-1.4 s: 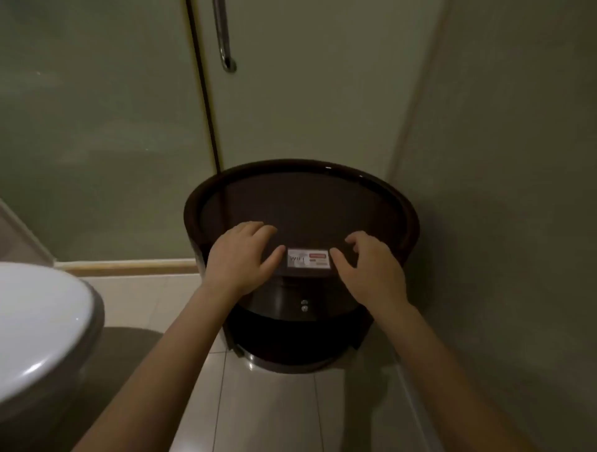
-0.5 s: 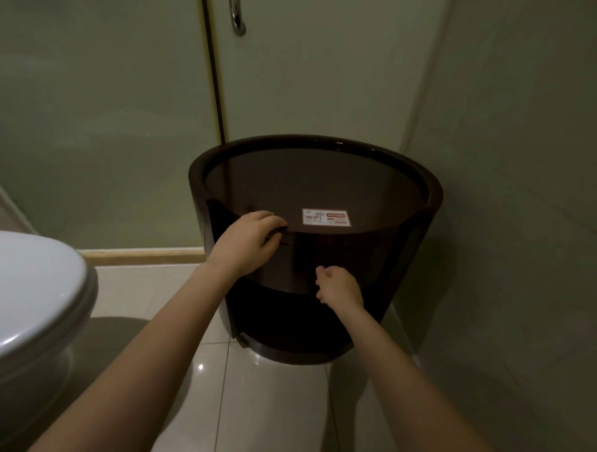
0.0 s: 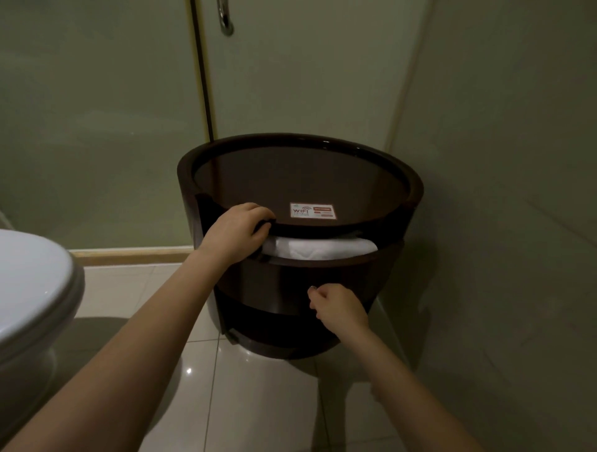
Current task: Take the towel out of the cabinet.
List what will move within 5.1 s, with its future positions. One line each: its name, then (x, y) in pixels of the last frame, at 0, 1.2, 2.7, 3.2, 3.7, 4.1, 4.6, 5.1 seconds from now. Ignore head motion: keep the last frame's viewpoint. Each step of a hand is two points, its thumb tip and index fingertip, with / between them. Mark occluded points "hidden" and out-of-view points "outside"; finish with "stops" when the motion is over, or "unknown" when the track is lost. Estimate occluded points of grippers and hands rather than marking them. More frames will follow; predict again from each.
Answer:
dark wooden drawer with metal knob: (303, 284) (314, 305) stops
white hand towel: (317, 247) (317, 247) (313, 256) (316, 193) (322, 94) (308, 132) (305, 157) (302, 154)
stack of folded white towels: hidden hidden (314, 294) (318, 241) (323, 157) (310, 184) (308, 200) (308, 195)
left hand: (267, 222)/(273, 214) (262, 234)/(259, 240) (292, 240)/(291, 265) unknown
right hand: (311, 285)/(315, 306) (335, 265)/(341, 284) (333, 250)/(325, 263) unknown

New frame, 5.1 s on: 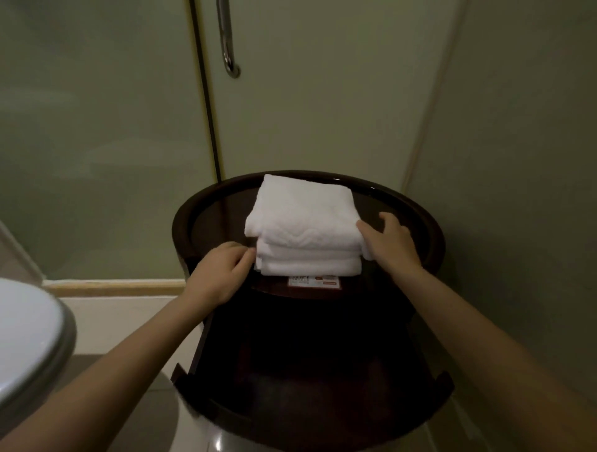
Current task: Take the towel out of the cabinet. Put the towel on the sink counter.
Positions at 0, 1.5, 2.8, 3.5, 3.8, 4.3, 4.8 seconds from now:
dark wooden drawer with metal knob: (312, 387) (298, 375) (305, 334) (305, 334) (305, 334) (305, 334) hidden
white hand towel: (304, 211) (308, 213) (310, 215) (305, 188) (289, 165) (275, 108) outside
stack of folded white towels: (308, 260) (308, 260) (307, 263) (306, 245) (290, 238) (278, 208) outside
left hand: (254, 247)/(251, 270) (257, 281)/(255, 259) (285, 199)/(283, 215) (276, 176)/(283, 189) (246, 151)/(263, 172) (208, 75)/(239, 113) unknown
right hand: (359, 219)/(381, 210) (293, 370)/(306, 293) (346, 200)/(349, 230) (334, 181)/(322, 192) (324, 157)/(311, 174) (321, 88)/(307, 125) unknown

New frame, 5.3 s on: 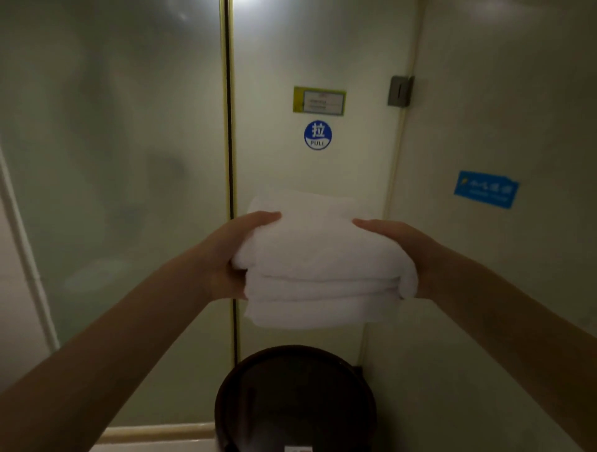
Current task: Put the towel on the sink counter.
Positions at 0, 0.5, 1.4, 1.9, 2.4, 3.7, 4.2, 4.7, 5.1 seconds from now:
white hand towel: (322, 238) (358, 164) (352, 145) (397, 141) (455, 133) hidden hidden hidden hidden
stack of folded white towels: (322, 301) (352, 247) (349, 199) (391, 191) (449, 186) hidden hidden hidden hidden
left hand: (282, 221)/(295, 243) (309, 135)/(325, 163) (318, 122)/(330, 135) (365, 121)/(368, 132) (419, 115)/(429, 126) unknown
right hand: (357, 224)/(339, 239) (402, 143)/(385, 165) (387, 131)/(373, 147) (431, 129)/(416, 142) (493, 116)/(471, 131) unknown

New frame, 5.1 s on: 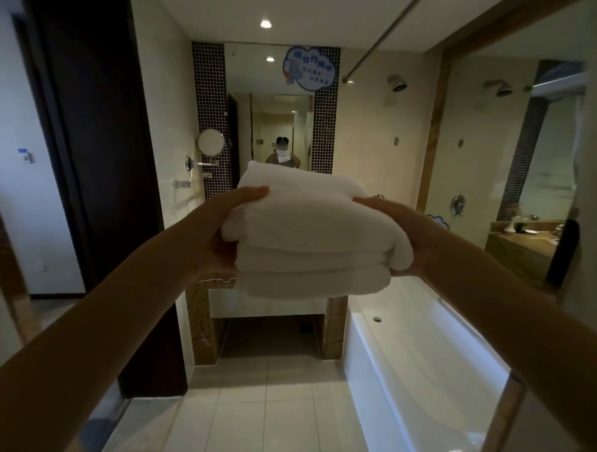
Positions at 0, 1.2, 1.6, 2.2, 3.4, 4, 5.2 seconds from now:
white hand towel: (315, 211) (291, 188) (293, 187) (277, 176) (299, 174) (292, 172) (286, 163)
stack of folded white towels: (312, 273) (290, 227) (294, 221) (275, 206) (299, 195) (292, 190) (285, 177)
left hand: (268, 197)/(270, 202) (263, 178)/(263, 186) (270, 178)/(271, 185) (256, 168)/(264, 175) (283, 169)/(289, 175) (280, 166)/(284, 172) (275, 159)/(278, 163)
right hand: (354, 204)/(333, 223) (319, 182)/(308, 194) (322, 179)/(312, 190) (298, 171)/(290, 178) (313, 170)/(307, 178) (305, 169)/(298, 175) (294, 161)/(290, 166)

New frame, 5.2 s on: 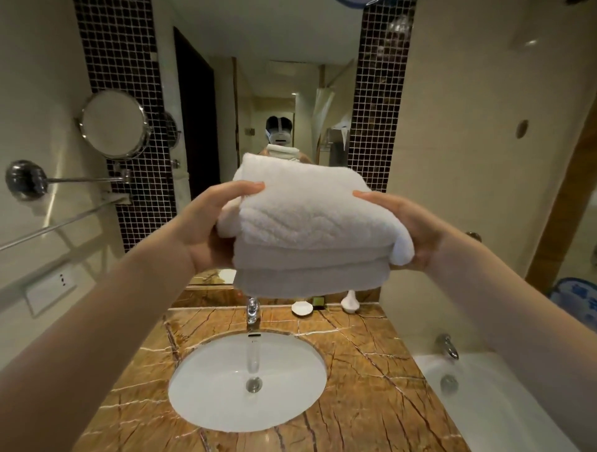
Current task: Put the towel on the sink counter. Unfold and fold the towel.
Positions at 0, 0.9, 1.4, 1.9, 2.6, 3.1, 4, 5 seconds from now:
white hand towel: (314, 207) (322, 198) (353, 211) (369, 263) (360, 312) (358, 325) (363, 324) (338, 289)
stack of folded white towels: (312, 270) (315, 221) (336, 225) (364, 275) (360, 324) (358, 336) (353, 334) (353, 334)
left hand: (264, 192)/(280, 208) (296, 189)/(305, 197) (330, 208)/(336, 213) (351, 263)/(353, 266) (343, 313)/(344, 316) (343, 322)/(339, 323) (366, 306)/(366, 302) (315, 270)/(316, 267)
right hand: (353, 197)/(329, 215) (342, 193)/(331, 202) (371, 214)/(363, 219) (386, 269)/(381, 271) (374, 318)/(369, 320) (371, 329)/(370, 335) (369, 326)/(377, 321) (365, 291)/(367, 291)

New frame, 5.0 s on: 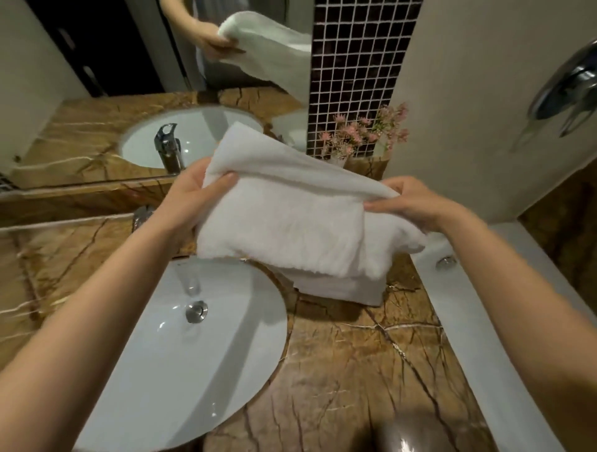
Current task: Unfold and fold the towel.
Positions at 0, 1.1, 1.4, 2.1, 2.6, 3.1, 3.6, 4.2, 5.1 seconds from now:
white hand towel: (298, 212) (217, 451) outside (244, 447) outside outside outside outside outside
left hand: (238, 176)/(242, 164) (135, 446)/(131, 439) outside/(134, 440) outside/(282, 418) outside/(289, 402) outside/(82, 445) outside outside outside/(175, 446)
right hand: (362, 211)/(364, 205) (264, 410)/(274, 399) (265, 404)/(283, 374) (286, 449)/(285, 403) (306, 432)/(295, 426) outside/(173, 431) outside outside/(197, 431) outside/(228, 418)

